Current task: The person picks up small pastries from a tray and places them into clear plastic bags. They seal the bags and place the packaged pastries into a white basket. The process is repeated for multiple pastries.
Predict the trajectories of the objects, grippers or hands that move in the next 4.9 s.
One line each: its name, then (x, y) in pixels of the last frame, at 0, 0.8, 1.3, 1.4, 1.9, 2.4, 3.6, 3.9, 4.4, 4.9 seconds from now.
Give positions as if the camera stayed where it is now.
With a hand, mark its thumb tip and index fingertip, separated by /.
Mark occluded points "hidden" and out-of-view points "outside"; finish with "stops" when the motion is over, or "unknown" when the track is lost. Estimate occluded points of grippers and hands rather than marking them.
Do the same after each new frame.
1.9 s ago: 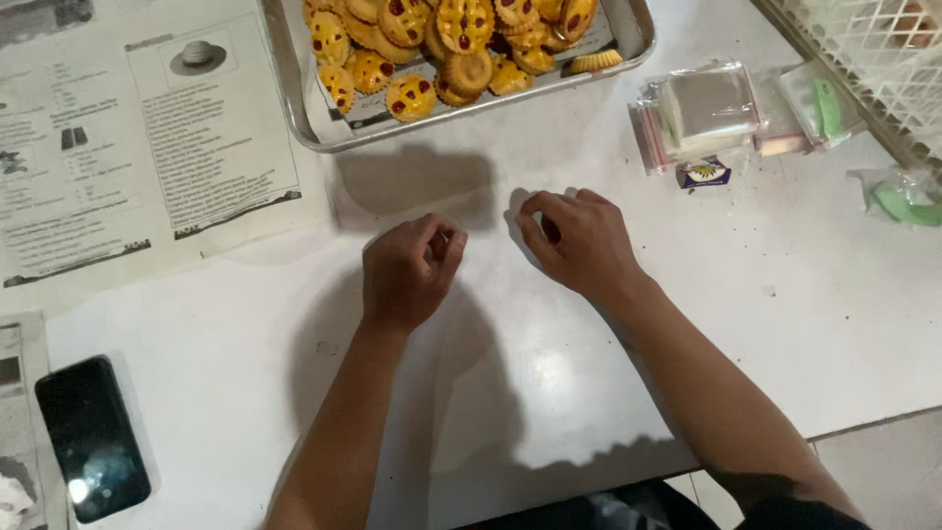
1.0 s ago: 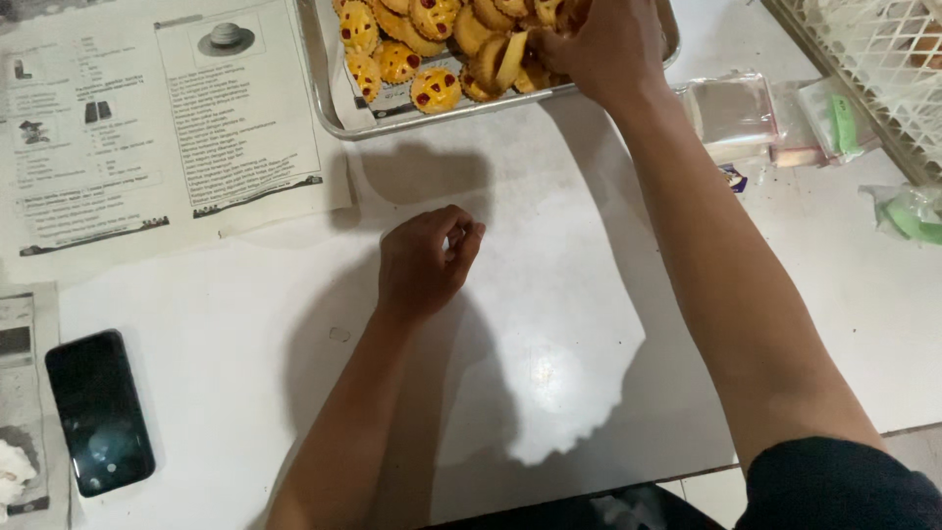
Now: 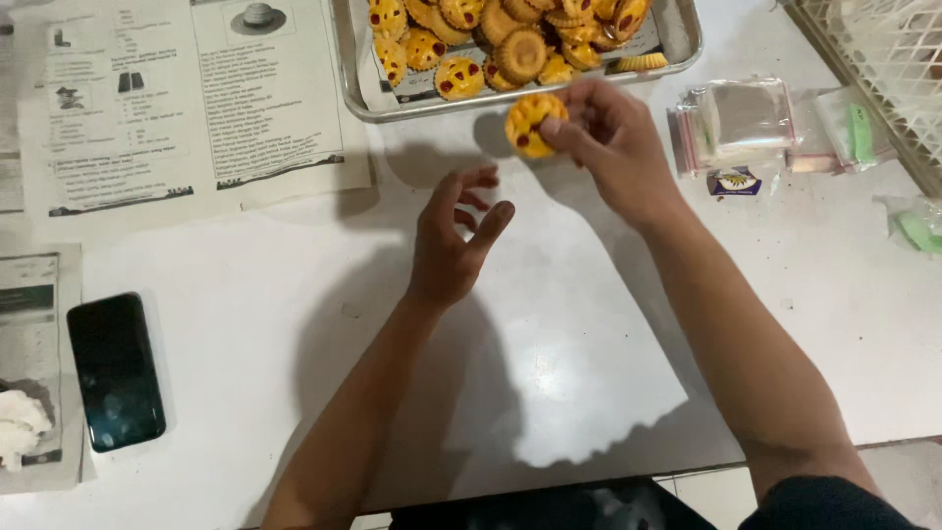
small round yellow tart with red jam spots: (536, 125) (574, 215) (570, 210) (567, 209) (774, 201) outside (598, 216) (598, 214) (643, 191) (645, 192)
small clear plastic bag: hidden (755, 117) (827, 158) (823, 162) (869, 205) (819, 199) (578, 196) (571, 181) (567, 216) (568, 235)
left hand: (509, 209)/(497, 183) (507, 213)/(505, 209) (505, 210)/(503, 207) (506, 210)/(503, 209) (642, 196)/(632, 202) (772, 218)/(757, 208) (577, 233)/(567, 220) (576, 234)/(566, 215) (573, 231)/(535, 210) (577, 243)/(560, 239)
right hand: (545, 126)/(552, 110) (745, 152)/(761, 127) (817, 164)/(831, 145) (814, 167)/(819, 155) (853, 200)/(857, 190) (838, 220)/(852, 225) (576, 245)/(594, 214) (586, 242)/(606, 226) (633, 211)/(657, 190) (648, 202)/(671, 189)

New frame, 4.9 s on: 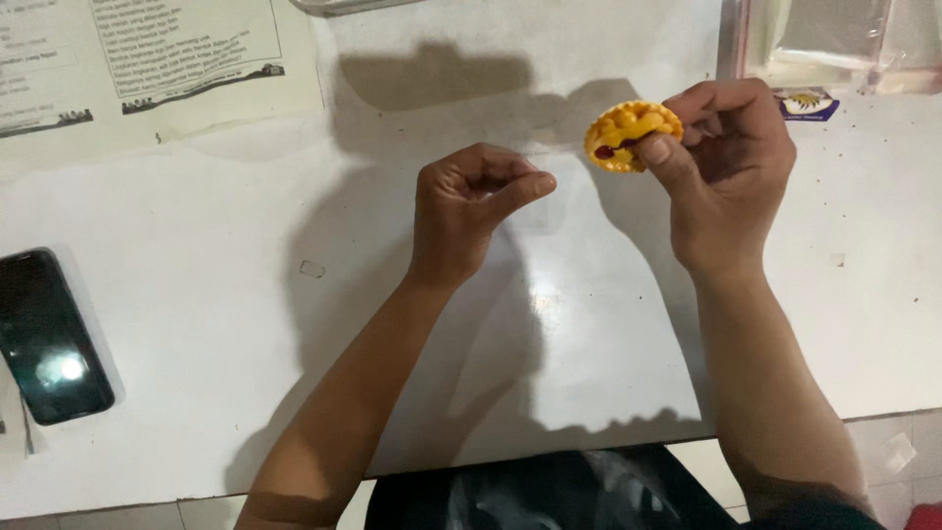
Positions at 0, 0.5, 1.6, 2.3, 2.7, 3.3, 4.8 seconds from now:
small round yellow tart with red jam spots: (631, 137) (632, 139) (577, 203) (618, 165) (596, 186) (595, 190) (590, 175)
small clear plastic bag: (542, 177) (555, 186) (562, 141) (565, 179) (563, 151) (559, 171) (562, 174)
left hand: (553, 187)/(532, 182) (538, 165)/(559, 162) (516, 155)/(524, 138) (525, 168)/(511, 155) (505, 153)/(496, 141) (529, 176)/(520, 169) (536, 184)/(536, 135)
right hand: (648, 132)/(682, 113) (649, 137)/(681, 116) (585, 192)/(603, 79) (628, 147)/(640, 108) (610, 172)/(622, 118) (606, 183)/(630, 112) (609, 173)/(630, 121)

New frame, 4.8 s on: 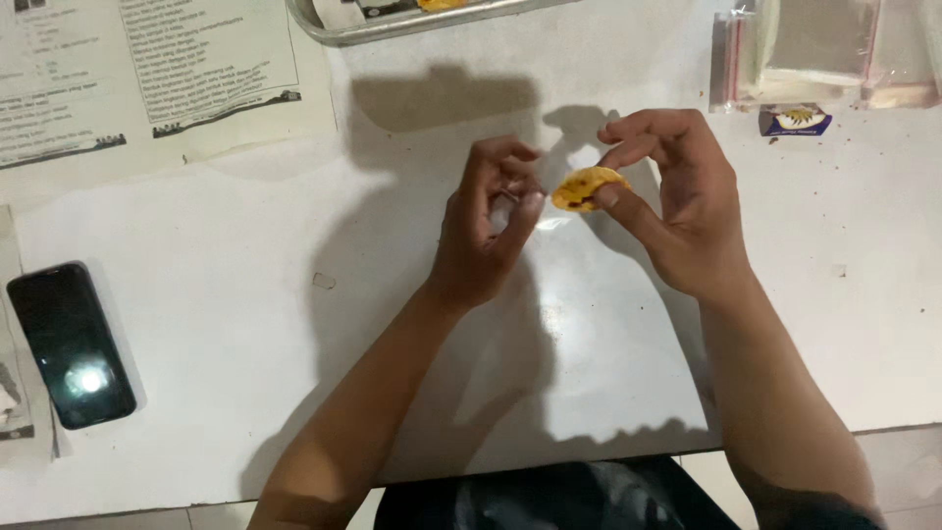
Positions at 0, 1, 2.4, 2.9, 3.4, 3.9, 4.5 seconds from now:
small round yellow tart with red jam spots: (586, 188) (540, 208) (528, 187) (532, 195) (537, 189) (544, 180) (552, 174)
small clear plastic bag: (559, 188) (517, 178) (523, 168) stops
left hand: (535, 197)/(534, 152) (491, 165)/(488, 150) (520, 184)/(479, 136) (516, 183)/(473, 129) (526, 180)/(506, 136) (539, 190)/(529, 166) (547, 208)/(528, 164)
right hand: (604, 186)/(623, 137) (552, 226)/(561, 213) (537, 216)/(542, 197) (526, 222)/(538, 172) (535, 219)/(551, 178) (536, 214)/(583, 147) (561, 209)/(581, 162)

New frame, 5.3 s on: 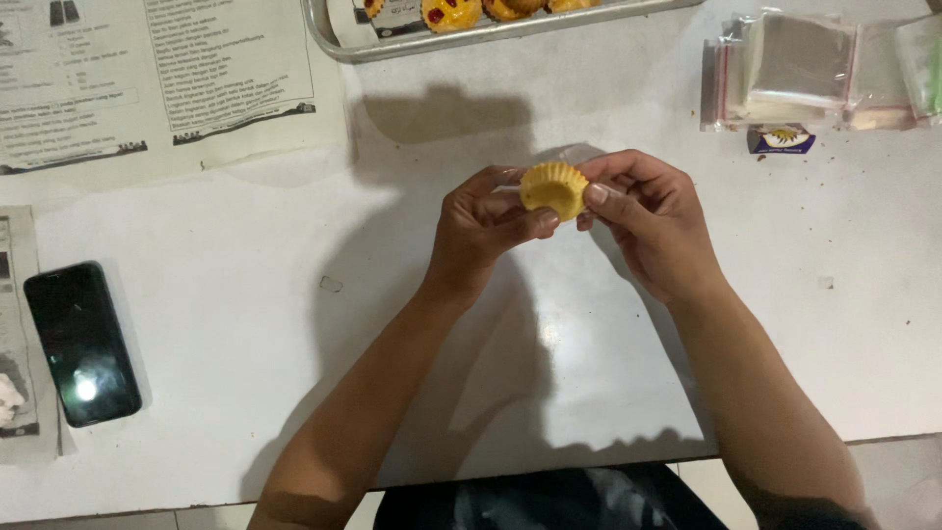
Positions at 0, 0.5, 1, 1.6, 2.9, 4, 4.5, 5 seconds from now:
small round yellow tart with red jam spots: (553, 191) (549, 209) (565, 226) (552, 208) (544, 228) (555, 234) (566, 235) (564, 237)
small clear plastic bag: (548, 185) (550, 200) (565, 219) (555, 201) (549, 225) (561, 219) (568, 224) (565, 230)
left hand: (552, 220)/(541, 184) (562, 222)/(549, 185) (586, 252)/(575, 206) (566, 230)/(553, 201) (563, 226)/(555, 200) (539, 201)/(548, 205) (560, 214)/(559, 206) (556, 207)/(556, 206)
right hand: (586, 192)/(580, 175) (584, 196)/(590, 187) (585, 206)/(597, 201) (582, 207)/(578, 184) (576, 205)/(576, 202) (571, 202)/(586, 172) (584, 191)/(597, 179) (578, 186)/(586, 186)

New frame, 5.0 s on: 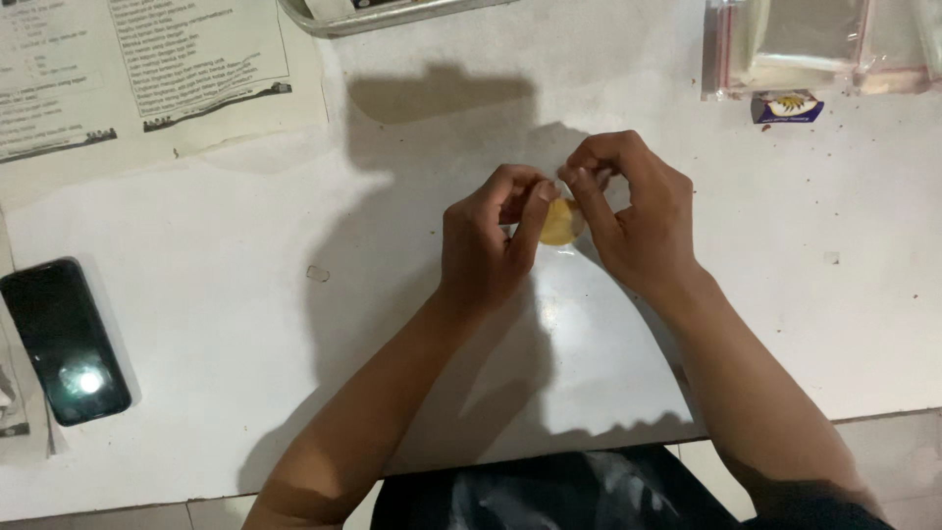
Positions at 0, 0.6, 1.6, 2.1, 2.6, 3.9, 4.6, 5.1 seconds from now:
small round yellow tart with red jam spots: (556, 219) (553, 221) (535, 196) (517, 189) (534, 200) (529, 192) (537, 186) (542, 190)
small clear plastic bag: (558, 212) (558, 213) (532, 185) (517, 178) (534, 194) (524, 173) (535, 176) (540, 187)
left hand: (547, 187)/(548, 186) (541, 189)/(548, 183) (496, 165)/(508, 169) (468, 155)/(481, 159) (496, 169)/(507, 170) (496, 167)/(490, 146) (517, 164)/(510, 152) (510, 161)/(497, 148)
right hand: (571, 164)/(578, 164) (555, 179)/(561, 177) (676, 104)/(661, 117) (623, 152)/(643, 145) (548, 191)/(545, 170) (542, 197)/(566, 108) (565, 159)/(561, 145) (571, 158)/(572, 153)

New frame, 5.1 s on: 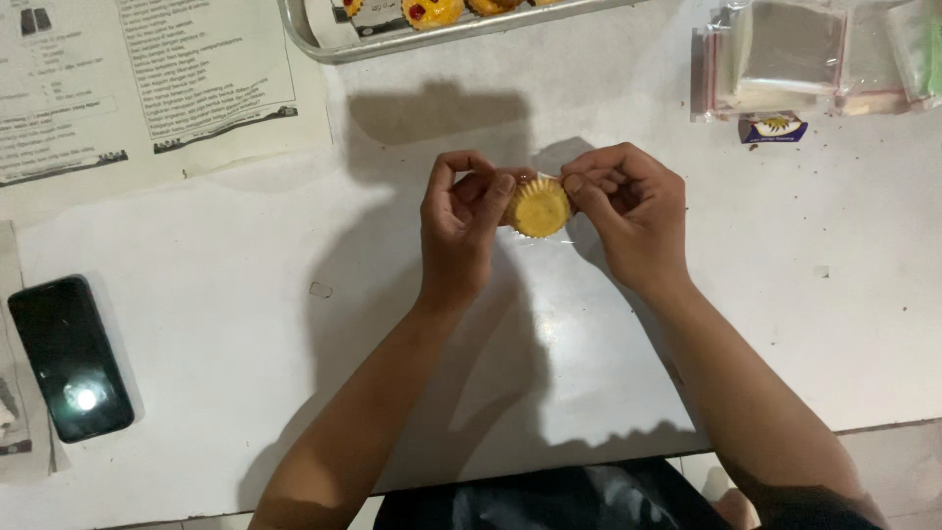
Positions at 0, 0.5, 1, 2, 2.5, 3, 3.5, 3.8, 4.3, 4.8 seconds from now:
small round yellow tart with red jam spots: (540, 208) (540, 218) (538, 219) (525, 203) (544, 213) (546, 191) (547, 186) (546, 189) (532, 195) (526, 190)
small clear plastic bag: (539, 205) (540, 212) (538, 214) (523, 203) (544, 212) (550, 188) (544, 186) (549, 184) (533, 191) (528, 185)
left hand: (509, 180)/(497, 168) (537, 203)/(506, 149) (539, 205)/(506, 158) (522, 190)/(493, 159) (534, 205)/(513, 176) (519, 200)/(494, 183) (497, 180)/(495, 189) (484, 174)/(489, 181) (523, 186)/(503, 165) (502, 177)/(504, 173)
right hand: (567, 177)/(569, 173) (569, 187)/(559, 149) (543, 200)/(546, 195) (515, 238)/(521, 213) (564, 189)/(557, 178) (552, 193)/(569, 166) (553, 195)/(564, 175) (565, 187)/(583, 159) (551, 191)/(561, 157) (567, 180)/(568, 172)

